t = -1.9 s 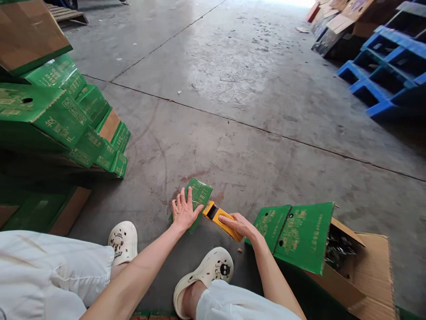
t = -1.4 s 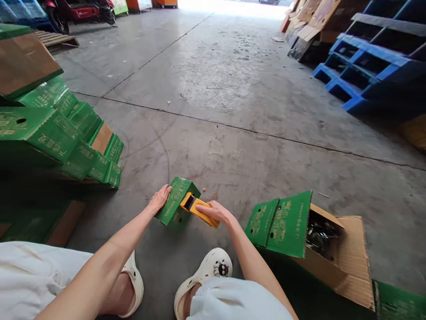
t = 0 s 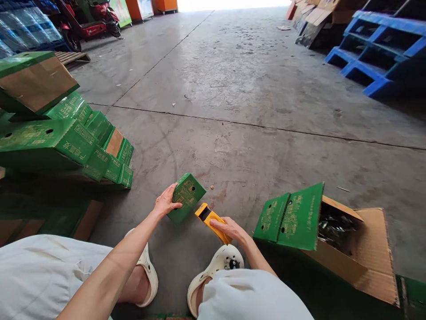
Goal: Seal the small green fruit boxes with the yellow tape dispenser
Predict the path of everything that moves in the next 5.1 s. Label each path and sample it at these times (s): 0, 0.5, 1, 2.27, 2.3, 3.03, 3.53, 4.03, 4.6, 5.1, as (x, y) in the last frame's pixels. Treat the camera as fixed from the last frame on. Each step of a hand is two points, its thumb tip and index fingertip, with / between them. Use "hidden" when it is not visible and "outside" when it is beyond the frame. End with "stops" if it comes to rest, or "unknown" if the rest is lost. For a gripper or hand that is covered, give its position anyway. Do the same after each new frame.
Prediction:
yellow tape dispenser: (213, 222) (197, 209) (197, 208) (205, 220) (203, 218) (185, 197) (202, 206) (210, 224) (223, 259) (234, 271)
small green fruit box: (185, 197) (179, 190) (178, 189) (171, 186) (171, 185) (168, 177) (179, 190) (191, 211) (196, 219) (197, 219)
left hand: (180, 204)/(178, 183) (177, 203)/(170, 181) (178, 210)/(173, 183) (166, 193)/(166, 175) (165, 191)/(165, 175) (168, 189)/(159, 169) (172, 201)/(168, 176) (184, 229)/(177, 199) (188, 242)/(184, 208) (189, 242)/(187, 209)
right hand: (209, 223)/(216, 230) (193, 209)/(198, 217) (192, 212)/(196, 214) (202, 225)/(208, 228) (200, 223)/(206, 226) (179, 201)/(186, 204) (197, 208)/(203, 213) unknown

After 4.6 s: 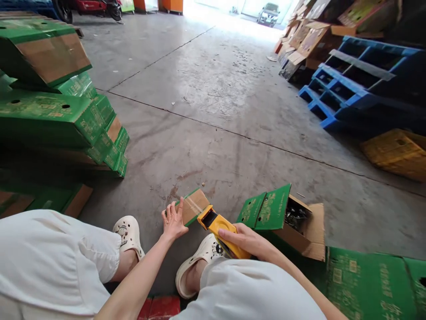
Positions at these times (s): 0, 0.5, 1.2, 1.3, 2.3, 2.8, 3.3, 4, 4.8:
yellow tape dispenser: (222, 232) (227, 242) (231, 239) (230, 239) hidden hidden (211, 225) (204, 209) (202, 207)
small green fruit box: (192, 208) (192, 207) (192, 206) (193, 206) (192, 201) (190, 198) (185, 194) (181, 191) (180, 191)
left hand: (182, 228)/(182, 197) (183, 227)/(184, 198) (181, 225)/(186, 197) (181, 225)/(186, 197) (185, 221)/(184, 192) (183, 216)/(180, 187) (178, 204)/(177, 182) (173, 193)/(174, 179) (172, 193)/(172, 180)
right hand: (218, 230)/(223, 240) (223, 239)/(225, 251) (232, 243)/(233, 247) unknown

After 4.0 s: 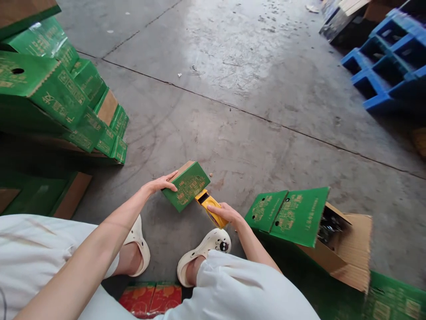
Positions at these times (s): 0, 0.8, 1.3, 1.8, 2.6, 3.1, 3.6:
yellow tape dispenser: (212, 208) (210, 205) (220, 211) (226, 213) (236, 216) (232, 215) (228, 214)
small green fruit box: (186, 185) (185, 184) (194, 190) (196, 197) (187, 183) (176, 178) (171, 174)
left hand: (177, 188)/(179, 170) (176, 188)/(177, 171) (189, 210)/(188, 182) (203, 211)/(209, 186) (191, 184)/(188, 167) (188, 187)/(186, 166) (178, 174)/(168, 157)
right hand: (206, 206)/(211, 214) (202, 204)/(213, 211) (214, 212)/(225, 218) unknown

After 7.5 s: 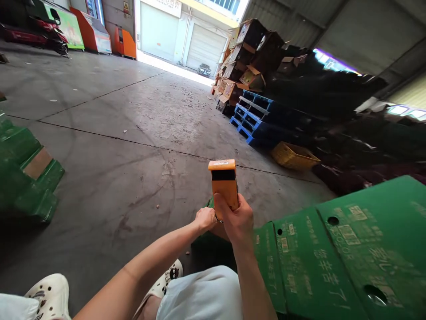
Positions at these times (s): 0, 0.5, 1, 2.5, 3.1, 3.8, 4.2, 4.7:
yellow tape dispenser: (224, 187) (218, 187) (163, 177) (143, 202) (146, 204) (147, 205) (146, 206) (146, 209)
small green fruit box: (213, 229) (172, 240) (73, 264) (110, 244) (112, 243) (111, 242) (108, 242) (108, 241)
left hand: (227, 216)/(224, 212) (160, 217)/(154, 218) (122, 221)/(122, 217) (112, 254)/(111, 257) (115, 255)/(121, 246) (113, 253)/(116, 249) (115, 255)/(137, 238) (114, 253)/(137, 235)
right hand: (215, 193)/(223, 202) (208, 196)/(217, 204) (154, 190)/(170, 193) (143, 214)/(156, 213) (144, 217)/(157, 216) (146, 218)/(159, 217) (146, 220)/(160, 219) (145, 222)/(160, 220)

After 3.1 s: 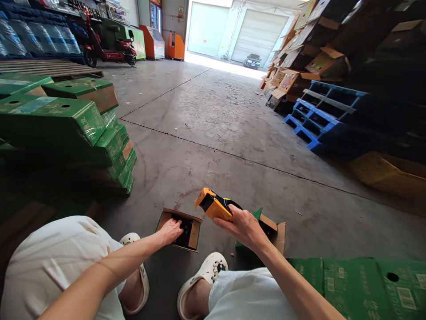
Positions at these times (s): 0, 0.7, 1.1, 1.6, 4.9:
left hand: (174, 240)/(179, 234) (173, 238)/(175, 235) (175, 240)/(192, 231) (176, 238)/(192, 229) (168, 231)/(166, 234)

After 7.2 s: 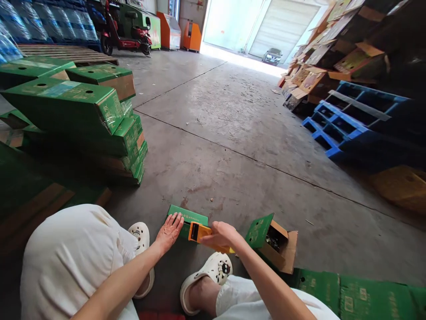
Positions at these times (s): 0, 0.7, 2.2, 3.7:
yellow tape dispenser: (208, 236) (212, 214) (219, 218) (224, 229)
left hand: (174, 230)/(184, 219) (187, 239)/(188, 218) (201, 208)/(206, 209) (199, 225)/(204, 217)

